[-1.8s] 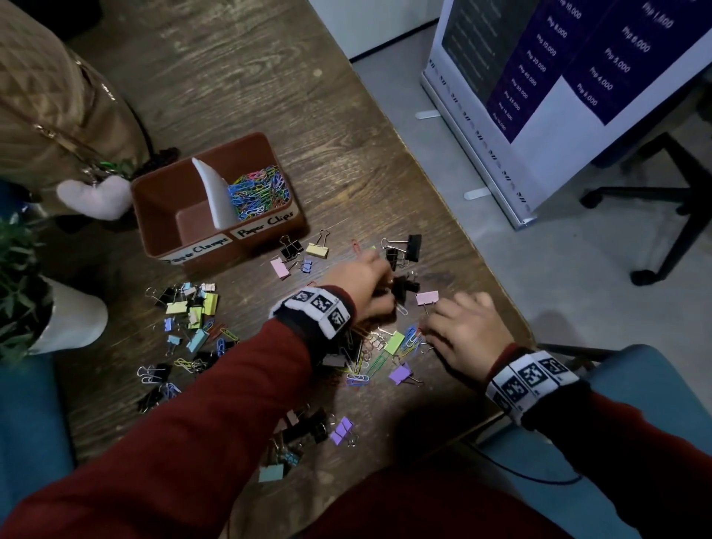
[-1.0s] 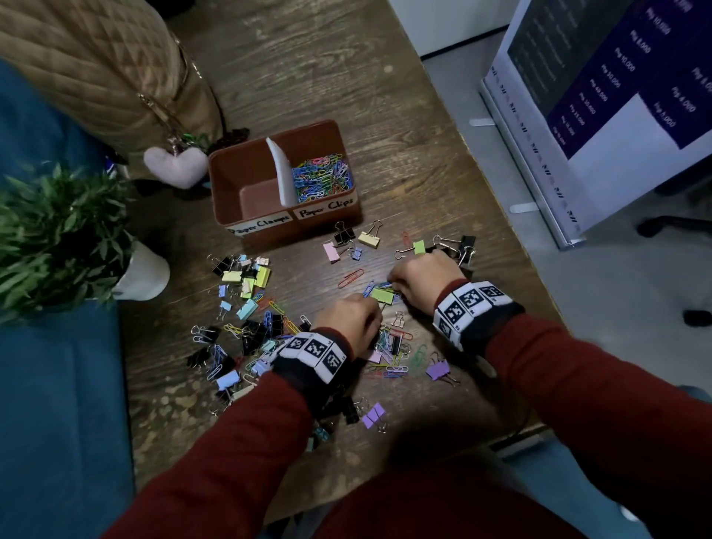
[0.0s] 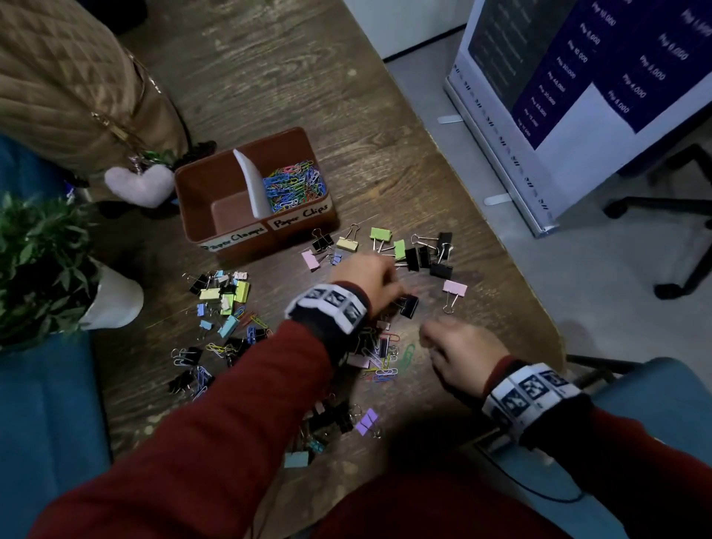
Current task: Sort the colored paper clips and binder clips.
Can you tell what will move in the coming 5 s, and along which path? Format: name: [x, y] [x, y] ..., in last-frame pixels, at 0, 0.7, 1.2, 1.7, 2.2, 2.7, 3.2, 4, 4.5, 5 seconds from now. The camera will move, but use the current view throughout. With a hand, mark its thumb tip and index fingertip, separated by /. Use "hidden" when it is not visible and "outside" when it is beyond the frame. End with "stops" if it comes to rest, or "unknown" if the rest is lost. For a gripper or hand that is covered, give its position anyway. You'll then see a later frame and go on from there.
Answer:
black binder clip: [408, 306] [338, 285] [328, 249] [373, 272] stops
small black binder clip: [383, 348] [383, 348] [383, 348] [383, 348] [383, 348] hidden hidden [340, 310] [368, 294] [397, 277]
left hand: [406, 281]/[392, 275] [340, 286]/[337, 279] [330, 255]/[328, 247] [357, 284]/[359, 270] [380, 347]/[374, 335] [352, 345]/[343, 318] [351, 344]/[349, 304] [342, 311]/[349, 302] [357, 296]/[355, 295] [359, 367]/[329, 353]
right hand: [435, 351]/[425, 343] [420, 311]/[406, 303] [386, 300]/[364, 275] [422, 327]/[412, 325] [396, 364]/[400, 347] [371, 335]/[368, 334] [370, 338]/[369, 335] [379, 311]/[365, 309] [368, 307]/[362, 289] [381, 359]/[374, 320]

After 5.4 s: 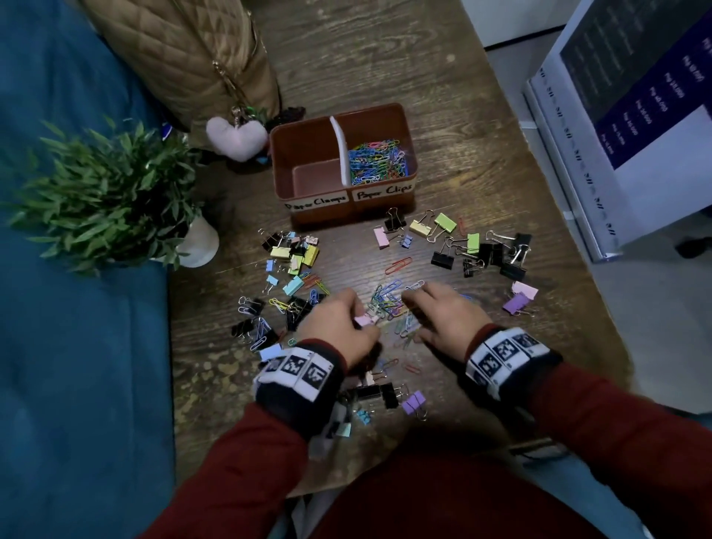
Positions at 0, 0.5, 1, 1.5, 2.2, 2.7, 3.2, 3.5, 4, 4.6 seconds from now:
pale pink binder clip: [363, 321] [339, 299] [319, 279] stops
bunch of colored paper clips: [389, 304] [389, 323] [423, 322] [423, 322] [423, 322] [423, 322] [423, 322] [425, 317] [417, 322] [414, 318]
left hand: [373, 324]/[361, 317] [338, 290]/[332, 276] [363, 325]/[360, 311] [375, 322]/[365, 309] [425, 346]/[407, 312] [418, 330]/[400, 292] [418, 340]/[402, 280] [413, 331]/[411, 294] [407, 328]/[411, 306] [413, 335]/[407, 304]
right hand: [414, 339]/[404, 291] [404, 320]/[382, 302] [482, 307]/[466, 274] [470, 310]/[471, 287] [468, 236]/[459, 231] [465, 225]/[466, 224] [443, 269]/[437, 268] [454, 307]/[448, 307] [421, 348]/[419, 289] [429, 338]/[412, 298]

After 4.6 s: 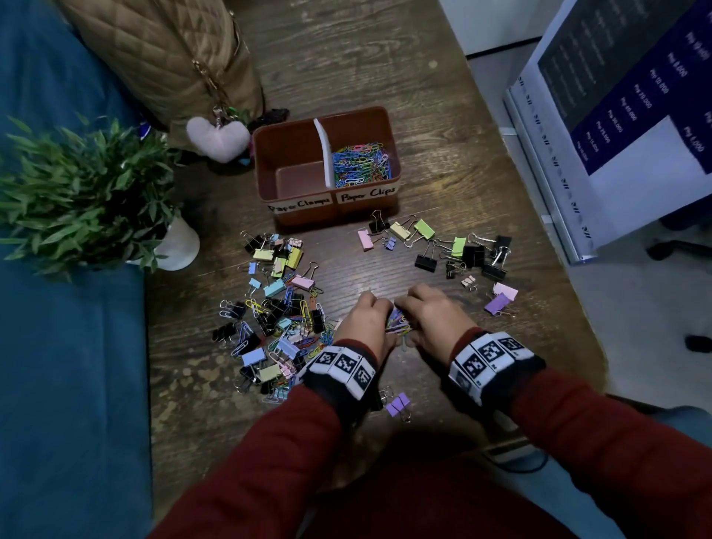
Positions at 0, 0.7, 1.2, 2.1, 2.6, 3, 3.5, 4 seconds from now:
bunch of colored paper clips: [397, 320] [401, 286] [360, 151] [363, 165] hidden hidden hidden hidden
small bunch of colored paper clips: hidden hidden hidden hidden [384, 343] [358, 340] [378, 333] [363, 328]
left hand: [397, 337]/[390, 306] [391, 288]/[389, 280] [365, 148]/[355, 149] [376, 334]/[386, 318] [346, 364]/[358, 331] [330, 365]/[335, 335] [360, 347]/[353, 316] [344, 316]/[351, 302]
right hand: [412, 339]/[396, 299] [415, 281]/[400, 274] [369, 154]/[369, 148] [425, 316]/[412, 278] [424, 353]/[404, 312] [363, 368]/[357, 309] [398, 359]/[397, 299] [366, 352]/[368, 301]

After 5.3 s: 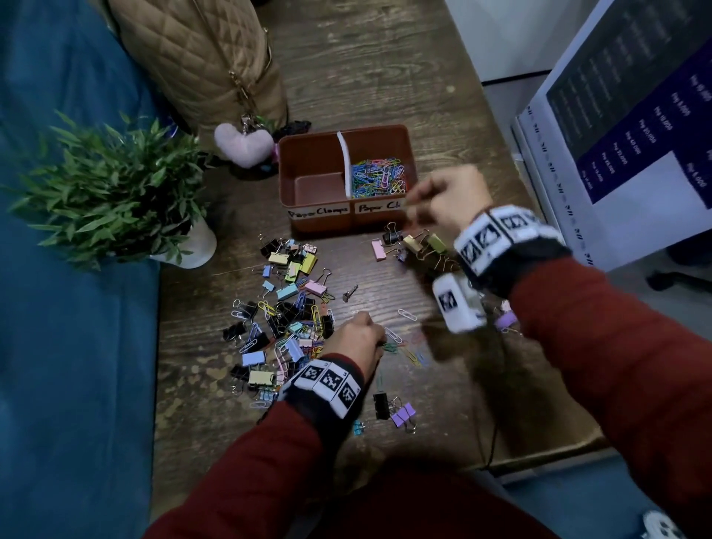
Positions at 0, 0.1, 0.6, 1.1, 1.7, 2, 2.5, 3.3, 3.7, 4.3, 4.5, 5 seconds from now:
small bunch of colored paper clips: [409, 211] [399, 166] [381, 179] hidden hidden hidden hidden hidden hidden hidden hidden hidden
few colored paper clips: [398, 345] [398, 345] [398, 345] [402, 332] [389, 327] [350, 294] [374, 175] hidden hidden hidden hidden hidden
left hand: [383, 344]/[384, 334] [388, 359]/[381, 326] [382, 351]/[381, 325] [396, 342]/[399, 327] [379, 318]/[373, 315] [349, 295]/[344, 295] [379, 175]/[372, 167] [290, 330]/[291, 330] [300, 368]/[299, 357] [328, 380]/[310, 373] [318, 385]/[298, 383] [360, 344]/[359, 333]
right hand: [410, 222]/[407, 208] [399, 177]/[399, 163] [431, 311]/[421, 290] [412, 341]/[408, 322] [404, 345]/[405, 319] [408, 339]/[394, 332] [417, 339]/[409, 337] [350, 304]/[338, 296] [344, 366]/[309, 354] [350, 377]/[314, 367] [364, 370]/[324, 364] [398, 353]/[383, 323]

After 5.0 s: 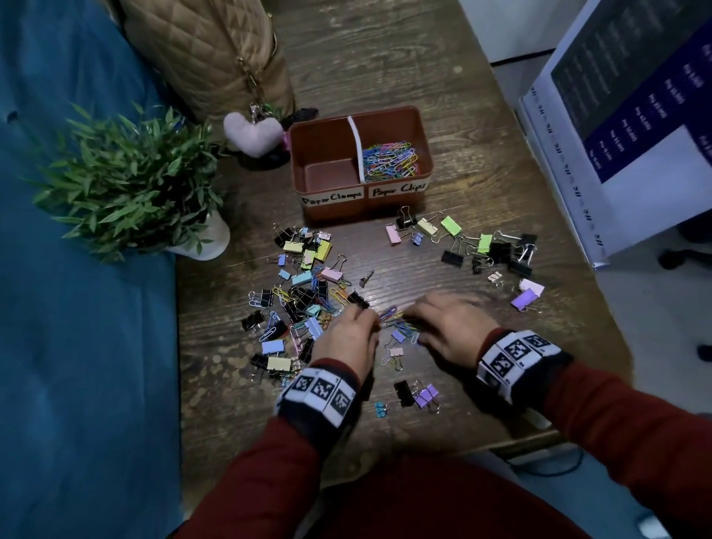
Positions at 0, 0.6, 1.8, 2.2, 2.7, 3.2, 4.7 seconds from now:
small bunch of colored paper clips: [397, 325] [400, 331] [381, 313] [395, 314] [413, 315] [431, 316] [398, 157]
left hand: [380, 327]/[378, 316] [406, 334]/[384, 325] [372, 349]/[341, 300] [352, 350]/[333, 306] [384, 309]/[397, 285] [425, 344]/[412, 307] [439, 326]/[431, 276]
right hand: [417, 335]/[401, 306] [416, 334]/[398, 313] [422, 326]/[391, 308] [387, 342]/[356, 316] [428, 339]/[403, 310] [444, 339]/[422, 277] [455, 227]/[445, 198]

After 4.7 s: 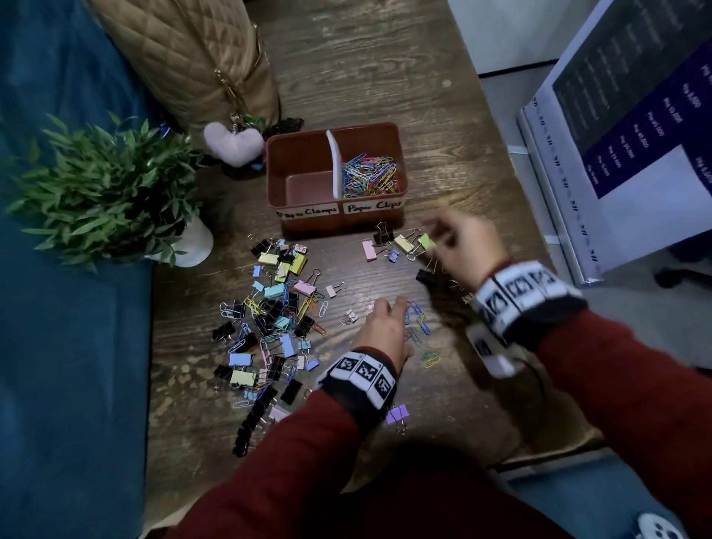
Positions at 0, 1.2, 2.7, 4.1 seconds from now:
left hand: [409, 346]/[404, 294] [372, 271]/[376, 264] [357, 362]/[359, 354] [362, 376]/[366, 369]
right hand: [426, 248]/[417, 218] [409, 235]/[402, 233] [421, 353]/[406, 343] [414, 328]/[401, 330]

